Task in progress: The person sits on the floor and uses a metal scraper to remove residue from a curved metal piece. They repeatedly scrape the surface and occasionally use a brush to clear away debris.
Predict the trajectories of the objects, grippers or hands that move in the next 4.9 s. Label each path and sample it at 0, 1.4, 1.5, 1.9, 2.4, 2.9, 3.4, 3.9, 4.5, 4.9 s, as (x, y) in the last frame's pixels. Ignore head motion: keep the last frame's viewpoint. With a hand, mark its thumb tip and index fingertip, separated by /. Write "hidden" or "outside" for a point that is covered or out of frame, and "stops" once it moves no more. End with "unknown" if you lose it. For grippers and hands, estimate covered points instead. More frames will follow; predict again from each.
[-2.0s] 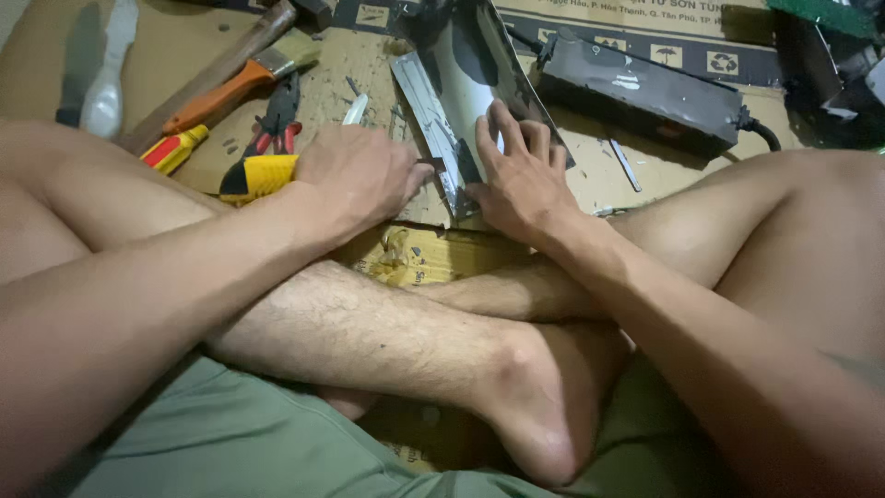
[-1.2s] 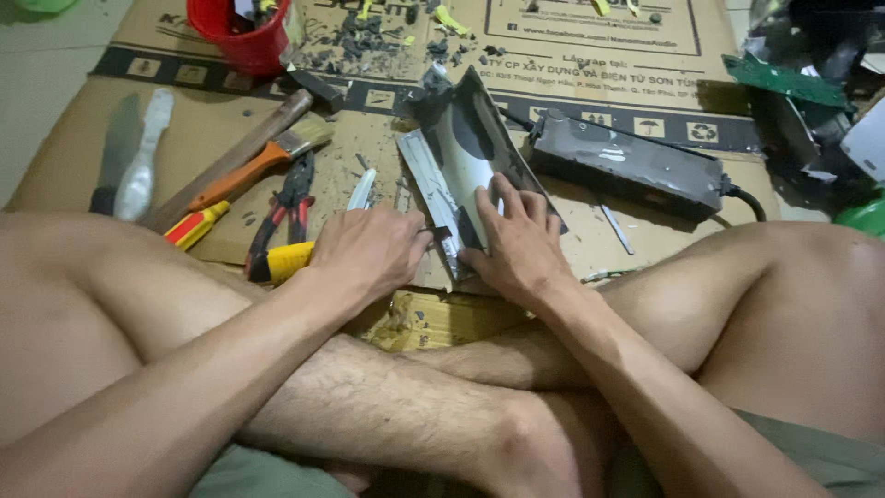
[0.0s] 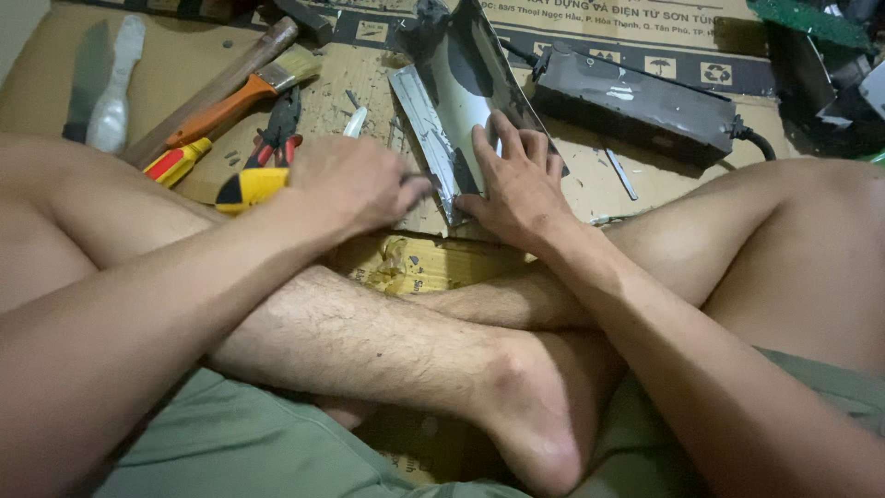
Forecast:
yellow and black box cutter: (270, 185) (273, 189) (271, 189) (255, 194) (233, 200) stops
yellow-handled knife: (354, 125) (354, 125) (354, 125) (354, 125) (335, 185) (323, 209) (354, 152) (329, 167) (326, 157) (313, 132)
left hand: (421, 180)/(385, 196) (415, 179)/(382, 193) (418, 177)/(381, 193) (341, 118)/(299, 162) (358, 176)/(332, 174) (339, 173)/(332, 157) (376, 108)/(381, 82) (412, 155)/(391, 175) (410, 160)/(374, 172) (390, 141)/(349, 154)

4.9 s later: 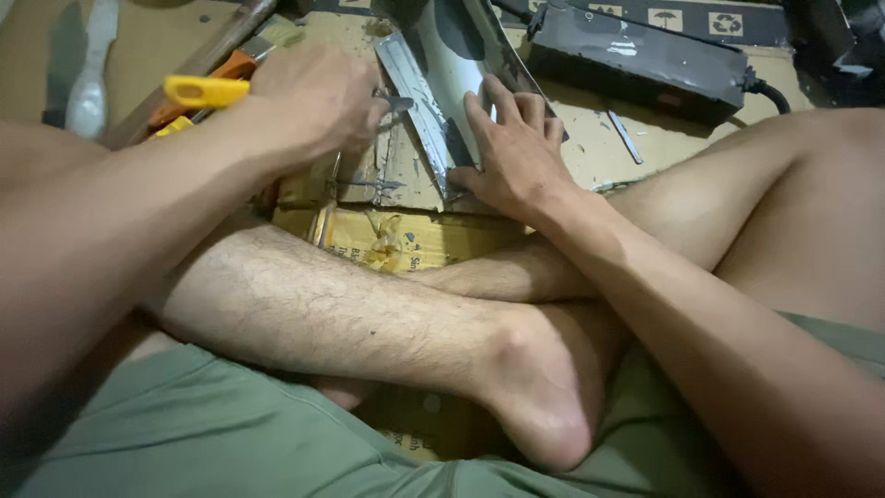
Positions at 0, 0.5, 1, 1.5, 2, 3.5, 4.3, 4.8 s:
yellow-handled knife: (290, 97) (311, 144) (319, 154) (319, 152) (325, 171) (336, 169) (325, 159) (337, 171)
curved metal piece: (459, 83) (458, 83) (460, 81) (461, 81) (457, 82) (483, 72) stops
left hand: (375, 106)/(332, 122) (394, 140)/(367, 157) (400, 147)/(380, 161) (406, 143)/(384, 159) (416, 174)/(385, 179) (425, 172)/(391, 183) (421, 158)/(383, 184) (422, 171)/(394, 180)
right hand: (453, 177)/(465, 101) (456, 176)/(463, 100) (456, 178)/(466, 97) (462, 175)/(466, 98) (480, 170)/(464, 99) (486, 158)/(487, 83) (476, 158)/(483, 85) (485, 154)/(482, 81)

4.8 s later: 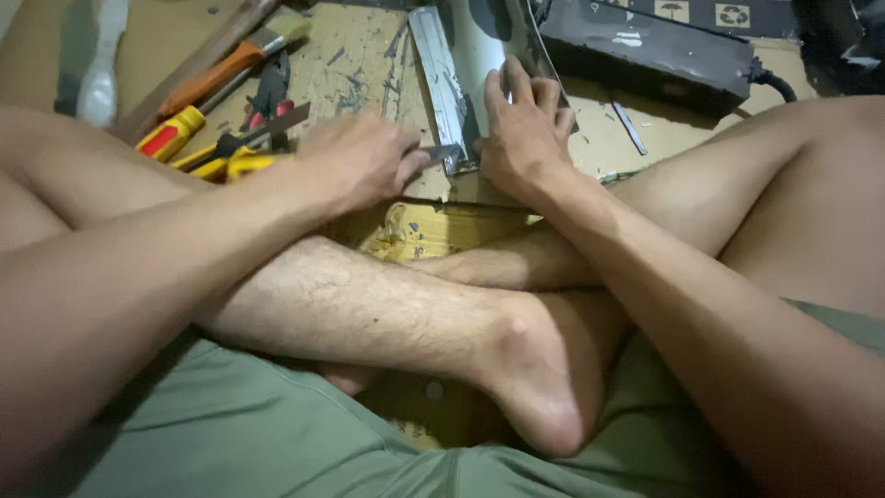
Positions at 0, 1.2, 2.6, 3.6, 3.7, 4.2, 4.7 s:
yellow-handled knife: (342, 160) (347, 120) (344, 113) stops
curved metal piece: (484, 64) (482, 65) (457, 80) (454, 67) stops
small wooden-handled scraper: hidden hidden (332, 192) (378, 199) stops
left hand: (426, 161)/(398, 169) (360, 191)/(353, 177) (374, 215)/(373, 227) (396, 206)/(408, 196) (399, 205)/(407, 188) (400, 219)/(391, 191) (406, 203)/(393, 169)
right hand: (489, 144)/(487, 71) (468, 157)/(469, 96) (429, 170)/(425, 117) (419, 170)/(421, 114) stops

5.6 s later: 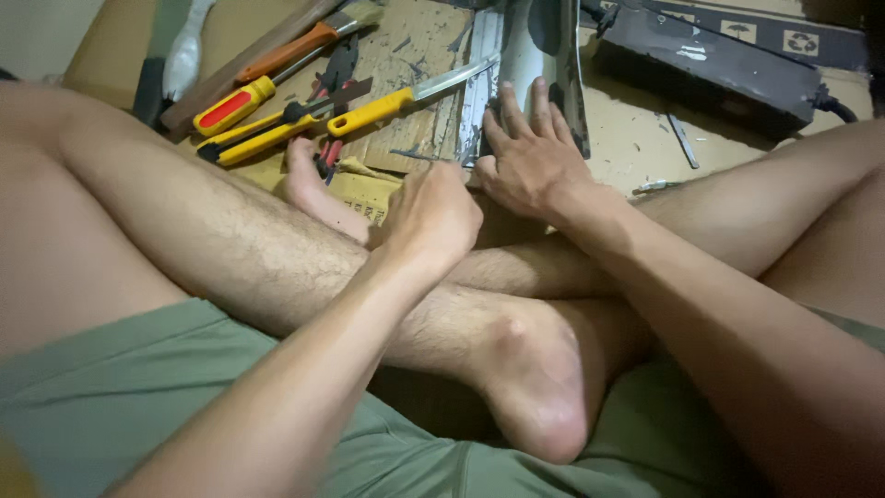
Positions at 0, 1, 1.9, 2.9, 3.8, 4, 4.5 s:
yellow-handled knife: (409, 95) (409, 95) (409, 95) (419, 101) (410, 115) stops
curved metal piece: (526, 64) (522, 63) (522, 65) (542, 69) (543, 78) stops
left hand: (449, 208)/(464, 197) (446, 213)/(458, 200) (452, 211)/(457, 207) (419, 99)/(429, 98) (448, 111)/(441, 136) (447, 110)/(440, 132) (441, 109)/(454, 119)
right hand: (479, 156)/(484, 107) (481, 156)/(483, 108) (478, 159)/(482, 111) (479, 168)/(491, 131) (503, 188)/(498, 131) (505, 154)/(499, 152) (512, 161)/(533, 94)

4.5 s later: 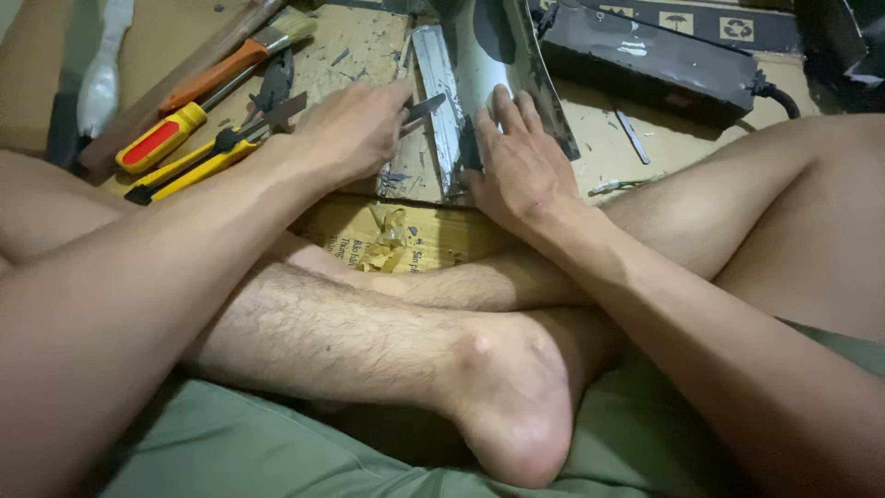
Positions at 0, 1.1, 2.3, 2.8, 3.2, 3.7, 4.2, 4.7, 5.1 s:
yellow-handled knife: (357, 131) (343, 132) (348, 137) (338, 148) (345, 168) (338, 150) (341, 138) (345, 136) (337, 86)
left hand: (382, 124)/(397, 134) (422, 124)/(396, 149) (429, 126)/(403, 150) (421, 133)/(385, 168) (431, 162)/(394, 190) (412, 141)/(398, 167) (422, 128)/(394, 153) (423, 126)/(390, 143) (421, 76)/(396, 93)

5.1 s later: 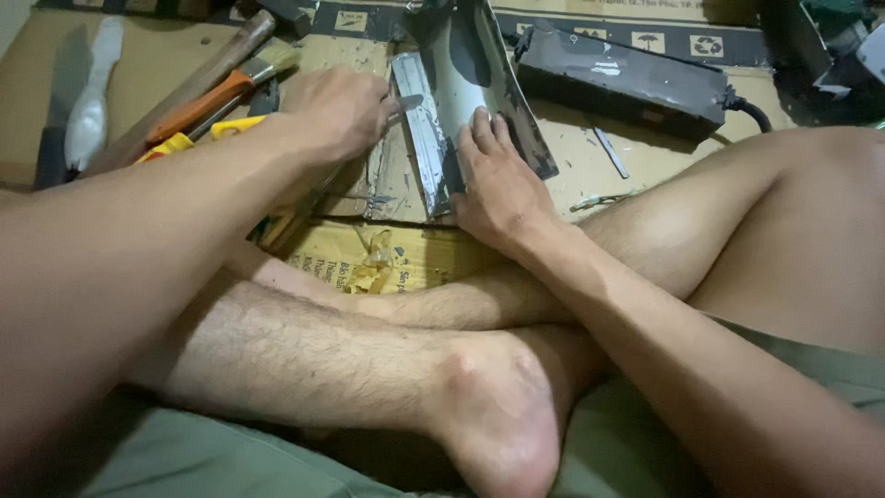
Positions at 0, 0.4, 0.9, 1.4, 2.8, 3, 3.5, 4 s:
yellow-handled knife: (318, 116) (330, 158) (321, 199) (323, 197) (319, 204) (320, 208) stops
left hand: (400, 104)/(376, 121) (404, 163)/(391, 180) (405, 193)/(374, 218) (401, 190)/(375, 205) (406, 200)/(369, 203) (408, 209)/(376, 212) (404, 208)/(372, 223) (403, 207)/(371, 220)
right hand: (460, 194)/(463, 124) (453, 199)/(465, 126) (461, 198)/(467, 120) (462, 196)/(466, 124) (484, 192)/(466, 122) (471, 205)/(466, 123) (484, 194)/(465, 118) (481, 201)/(468, 119)

